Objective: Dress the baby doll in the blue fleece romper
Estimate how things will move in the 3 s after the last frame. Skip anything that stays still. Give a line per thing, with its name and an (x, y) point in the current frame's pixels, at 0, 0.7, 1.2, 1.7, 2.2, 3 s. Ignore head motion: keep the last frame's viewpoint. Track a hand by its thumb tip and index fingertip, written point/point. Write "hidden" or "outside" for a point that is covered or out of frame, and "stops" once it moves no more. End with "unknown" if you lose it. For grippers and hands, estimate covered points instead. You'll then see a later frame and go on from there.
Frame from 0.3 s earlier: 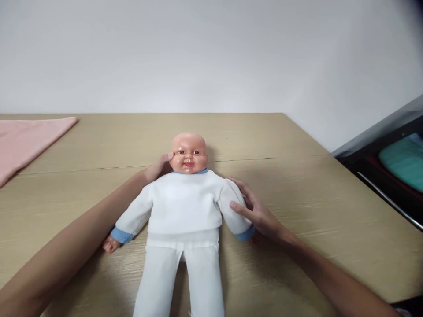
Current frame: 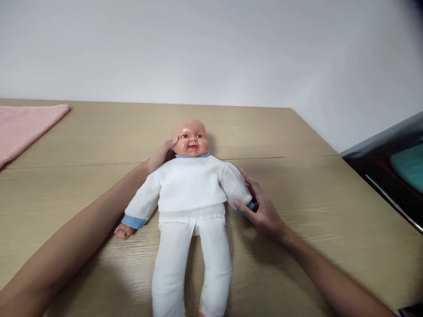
baby doll in white clothes: (192, 199) (189, 184) (190, 185) stops
left hand: (177, 137)/(195, 145) (176, 131)/(181, 131) (185, 148)/(181, 134) (186, 148)/(180, 130) (186, 148)/(179, 130) (149, 135)/(148, 135)
right hand: (234, 200)/(239, 172) (233, 197)/(236, 177) (235, 199)/(236, 178) (234, 198)/(236, 178) (234, 197)/(236, 178) (243, 194)/(243, 178)

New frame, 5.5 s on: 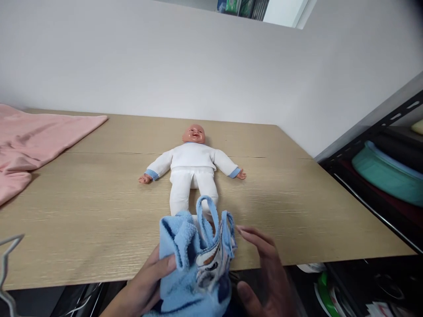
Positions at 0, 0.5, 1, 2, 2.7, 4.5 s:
blue fleece romper: (195, 262) (183, 254) (218, 225) (204, 166) (197, 159) (201, 145)
left hand: (178, 258)/(191, 238) (145, 234)/(161, 228) (150, 212)/(152, 198) (210, 149)/(218, 139) (188, 150)/(198, 137) (183, 139)/(173, 157)
right hand: (241, 284)/(245, 238) (226, 238)/(225, 231) (233, 185)/(237, 182) unknown

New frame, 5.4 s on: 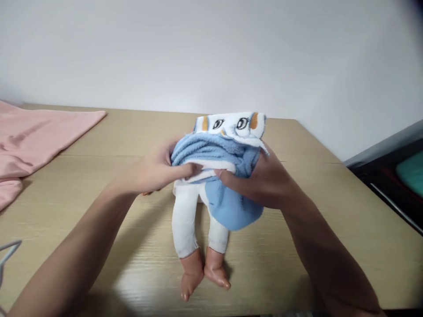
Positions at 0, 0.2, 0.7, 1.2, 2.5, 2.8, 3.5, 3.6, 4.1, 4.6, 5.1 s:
blue fleece romper: (221, 166) (223, 176) (217, 274) (207, 296) (198, 268) (199, 240) (209, 252) (211, 255) (220, 259) (215, 243) (217, 236)
left hand: (202, 173)/(197, 163) (202, 173)/(199, 166) (183, 255)/(181, 223) (185, 279)/(177, 251) (175, 260)/(178, 224) (174, 248)/(180, 231) (159, 244)/(176, 215) (179, 244)/(193, 202) (230, 238)/(230, 230) (226, 245)/(229, 240) (214, 251)/(225, 236)
right hand: (214, 174)/(212, 142) (222, 173)/(218, 154) (205, 256)/(208, 253) (203, 281)/(200, 256) (199, 268)/(194, 251) (197, 266)/(190, 227) (233, 246)/(232, 226) (230, 248)/(229, 226) (241, 266)/(239, 248) (242, 263)/(243, 247) (235, 229)/(223, 225)

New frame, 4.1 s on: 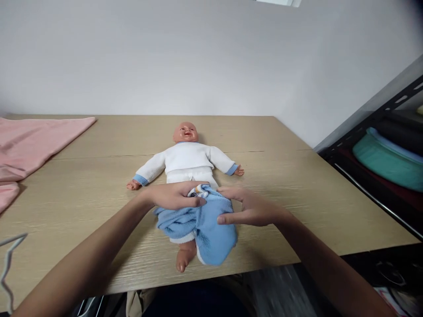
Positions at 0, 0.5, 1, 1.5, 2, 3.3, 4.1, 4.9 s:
blue fleece romper: (202, 222) (198, 212) (200, 206) (198, 203) (197, 205) (206, 228) (209, 230) (203, 221)
left hand: (208, 204)/(211, 202) (206, 209)/(210, 210) (195, 214)/(207, 208) (198, 197)/(209, 200) (205, 214)/(209, 202) (204, 224)/(219, 205) (213, 226)/(223, 188) (208, 213)/(224, 189)
right hand: (217, 222)/(219, 214) (219, 222)/(222, 215) (212, 196)/(206, 200) (216, 204)/(208, 206) (208, 227)/(202, 196) (229, 232)/(228, 226) (230, 240)/(233, 235) (226, 226)/(228, 218)

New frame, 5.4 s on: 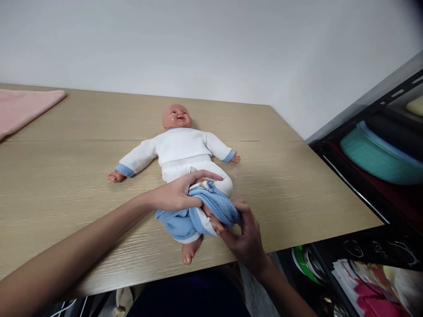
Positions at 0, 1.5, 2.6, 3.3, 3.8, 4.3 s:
blue fleece romper: (200, 211) (197, 189) (185, 170) (185, 175) (190, 172) (190, 170)
left hand: (202, 204)/(222, 179) (168, 182)/(164, 186) (169, 147)/(162, 151) (153, 164)/(166, 155) (160, 153)/(166, 149) (165, 148)/(170, 154)
right hand: (219, 221)/(225, 211) (205, 157)/(206, 162) (205, 153)/(202, 153) (208, 156)/(199, 152) (209, 149)/(201, 148) (208, 148)/(202, 152)

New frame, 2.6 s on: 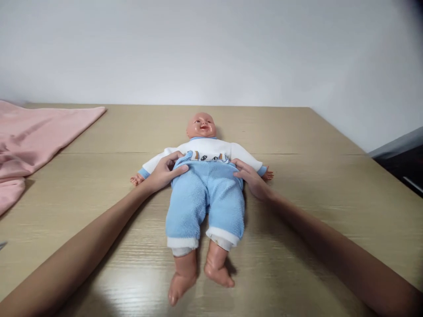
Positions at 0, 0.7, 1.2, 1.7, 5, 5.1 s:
baby doll in white clothes: (207, 166) (206, 176) (209, 172) (210, 171) (210, 167) (210, 167)
blue fleece romper: (207, 192) (207, 199) (213, 195) (212, 193) (214, 201) (214, 202)
left hand: (190, 167)/(182, 168) (173, 185)/(186, 173) (180, 172)/(187, 166) (186, 168)/(190, 173) (173, 173)/(168, 182) (170, 172)/(171, 178)
right hand: (231, 173)/(227, 171) (234, 178)/(223, 170) (235, 168)/(224, 165) (234, 167)/(226, 169) (248, 165)/(234, 176) (248, 167)/(235, 174)

